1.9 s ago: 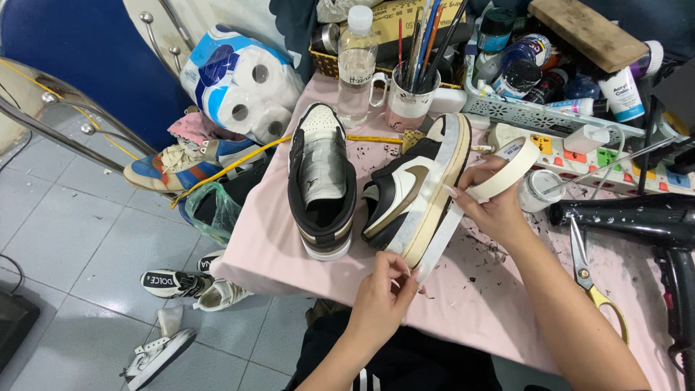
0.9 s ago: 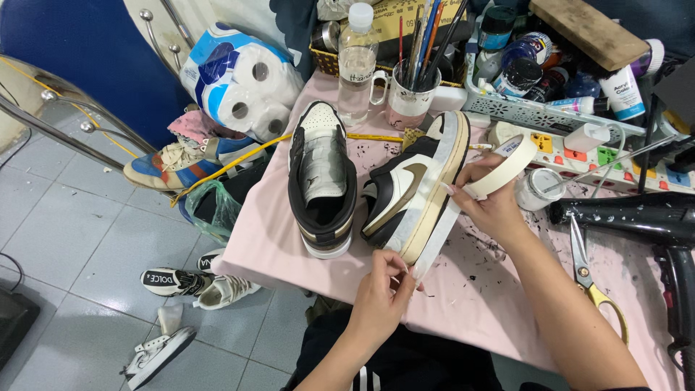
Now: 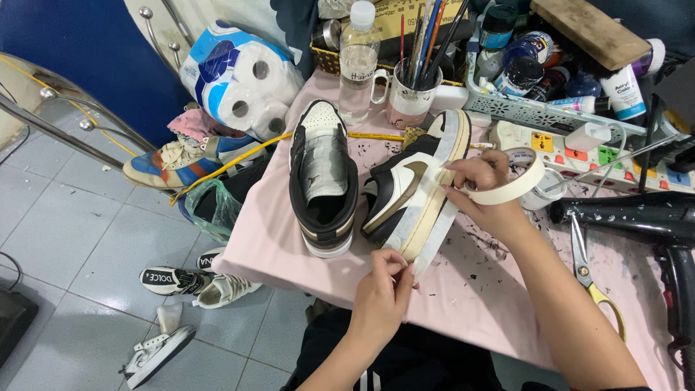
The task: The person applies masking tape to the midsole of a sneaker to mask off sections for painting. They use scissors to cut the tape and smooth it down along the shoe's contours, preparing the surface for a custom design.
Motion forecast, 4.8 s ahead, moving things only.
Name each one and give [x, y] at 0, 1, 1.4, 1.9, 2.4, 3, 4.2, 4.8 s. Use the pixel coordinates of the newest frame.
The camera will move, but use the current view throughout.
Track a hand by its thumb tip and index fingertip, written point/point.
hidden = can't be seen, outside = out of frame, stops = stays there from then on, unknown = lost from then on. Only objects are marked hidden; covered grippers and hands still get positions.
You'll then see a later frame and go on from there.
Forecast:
roll of masking tape: [504, 177] [491, 163] [493, 163] [492, 165] [493, 165] [492, 164] [492, 163] [499, 170]
left hand: [412, 273]/[399, 264] [408, 269]/[390, 260] [405, 274]/[397, 273] [408, 280]/[407, 287] [411, 287]/[403, 287] [422, 273]/[431, 245] [426, 252]/[419, 212] [445, 221]/[418, 194]

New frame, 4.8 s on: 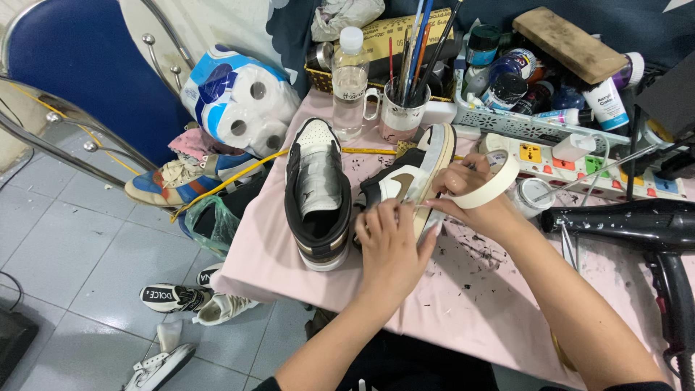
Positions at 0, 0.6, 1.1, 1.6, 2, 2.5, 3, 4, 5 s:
brown and white sneaker with taped midsole: [410, 192] [412, 187] [412, 186] [412, 183] [414, 181] [411, 177] [413, 179] [417, 188] [424, 197]
roll of masking tape: [485, 179] [489, 181] [492, 181] [491, 176] [492, 156] [486, 139] stops
left hand: [435, 229]/[408, 204] [431, 235]/[412, 193] [420, 229]/[411, 192] [429, 223]/[409, 183] [431, 215]/[425, 174] [432, 215]/[423, 174] [427, 210]/[418, 172] [431, 211]/[422, 172] [448, 204]/[406, 146]
right hand: [427, 206]/[443, 191] [436, 204]/[448, 192] [436, 204]/[448, 191] [435, 204]/[445, 186] [445, 195]/[454, 172] [446, 183]/[458, 157] [440, 183]/[455, 163] [443, 177]/[458, 166] [449, 171]/[462, 153]

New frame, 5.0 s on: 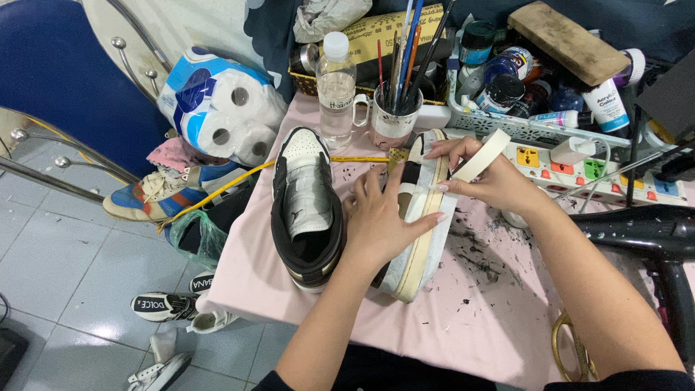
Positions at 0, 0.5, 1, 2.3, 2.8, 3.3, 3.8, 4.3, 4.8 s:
roll of masking tape: [481, 156] [482, 138] [488, 133] [483, 132] [483, 130] [476, 133] [480, 129] [482, 127] [474, 131]
left hand: [441, 223]/[396, 161] [442, 225]/[415, 172] [441, 224]/[414, 171] [441, 224]/[442, 187] [443, 224]/[443, 189] [440, 226]/[442, 196] [441, 224]/[438, 185] [441, 223]/[436, 185] [439, 226]/[442, 190]
right hand: [441, 187]/[454, 168] [461, 164]/[452, 138] [453, 166]/[460, 152] [449, 163]/[457, 147] [450, 163]/[457, 146] [446, 164]/[453, 147] stops

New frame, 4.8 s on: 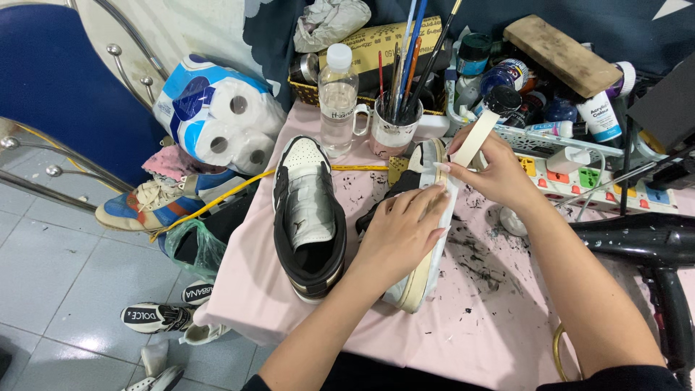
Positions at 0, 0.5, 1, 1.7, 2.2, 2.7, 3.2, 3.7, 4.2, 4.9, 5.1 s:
brown and white sneaker with taped midsole: [417, 223] [422, 226] [426, 224] [426, 224] [425, 228] [425, 235] [428, 236] [429, 242] [429, 248] [440, 267] [451, 270]
roll of masking tape: [475, 140] [467, 136] [468, 124] [467, 124] [465, 126] [458, 131] [462, 134] [460, 136] [462, 138] [459, 155] [459, 155]
left hand: [441, 235]/[444, 199] [443, 233]/[453, 199] [442, 235]/[453, 199] [443, 235]/[451, 198] [442, 234]/[450, 196] [445, 205]/[447, 167] [449, 219]/[427, 154] [426, 297]/[412, 214] [432, 271]/[403, 192] [420, 282]/[402, 197] [432, 239]/[392, 189]
right hand: [444, 169]/[454, 152] [450, 161]/[451, 143] [453, 140]/[452, 114] [450, 141]/[457, 117] [447, 145]/[456, 122] [444, 149]/[446, 129] [446, 146]/[442, 139] [444, 145]/[441, 141] [445, 146]/[444, 143] [563, 188]/[563, 177] [604, 289]/[623, 292]

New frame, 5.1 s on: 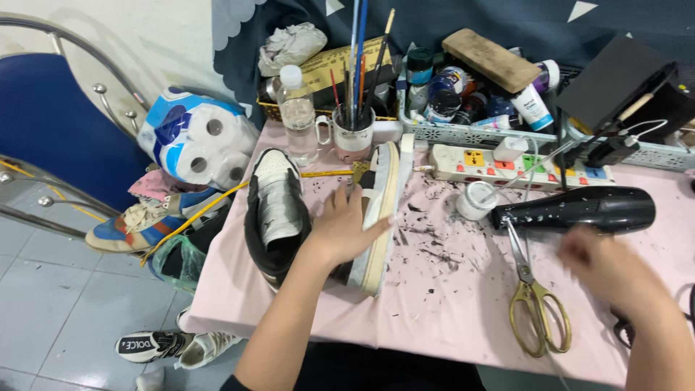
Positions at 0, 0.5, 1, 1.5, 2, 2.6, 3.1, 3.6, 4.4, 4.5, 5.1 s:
brown and white sneaker with taped midsole: [371, 217] [381, 216] [381, 216] [381, 216] [381, 216] [381, 216] [371, 219] [390, 204] [387, 204] stops
roll of masking tape: [407, 148] [414, 147] [422, 128] [429, 135] [421, 92] [416, 147] [460, 251] [441, 253] stops
gold-handled scissors: [528, 282] [537, 284] [493, 227] [457, 190] [462, 213] [432, 252] stops
left hand: [390, 222]/[354, 183] [424, 139]/[393, 133] [426, 142]/[406, 136] [431, 142]/[414, 139] [421, 98]/[406, 99] [421, 182]/[407, 165] [403, 217]/[357, 165] [408, 246]/[373, 177] [411, 269]/[375, 213] stops
right hand: [547, 254]/[565, 256] [533, 317]/[550, 308] [494, 247]/[479, 254] [459, 209]/[457, 221] [463, 229]/[470, 231] [454, 170]/[433, 165] [454, 223]/[452, 210] [451, 193]/[445, 182] [450, 216]/[458, 212] [450, 213]/[456, 210] [431, 238]/[435, 231]

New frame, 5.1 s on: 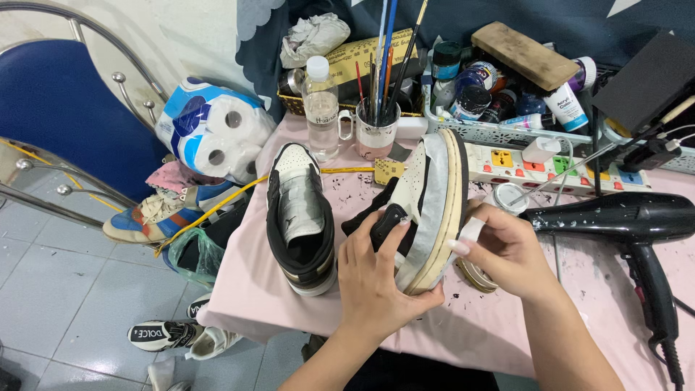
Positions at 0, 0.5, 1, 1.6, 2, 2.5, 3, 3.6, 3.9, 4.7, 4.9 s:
brown and white sneaker with taped midsole: [421, 215] [417, 215] [417, 215] [418, 215] [416, 215] [409, 216] [397, 215] [395, 216] [402, 217] [472, 266] [466, 253]
left hand: [437, 280]/[402, 223] [432, 275]/[399, 221] [433, 274]/[398, 220] [435, 276]/[401, 223] [432, 273]/[398, 221] [438, 273]/[390, 218] [427, 274]/[379, 210] [422, 270]/[379, 210] [421, 272]/[381, 209] [442, 320]/[510, 256] [433, 301]/[479, 225]
right hand: [459, 246]/[463, 238] [453, 239]/[467, 235] [449, 237]/[462, 231] [464, 208]/[469, 218] [455, 207]/[469, 210] [443, 252]/[453, 221] [422, 282]/[435, 223] [444, 306]/[430, 249] [454, 246]/[450, 194] [515, 294]/[528, 256] [510, 296]/[528, 266]

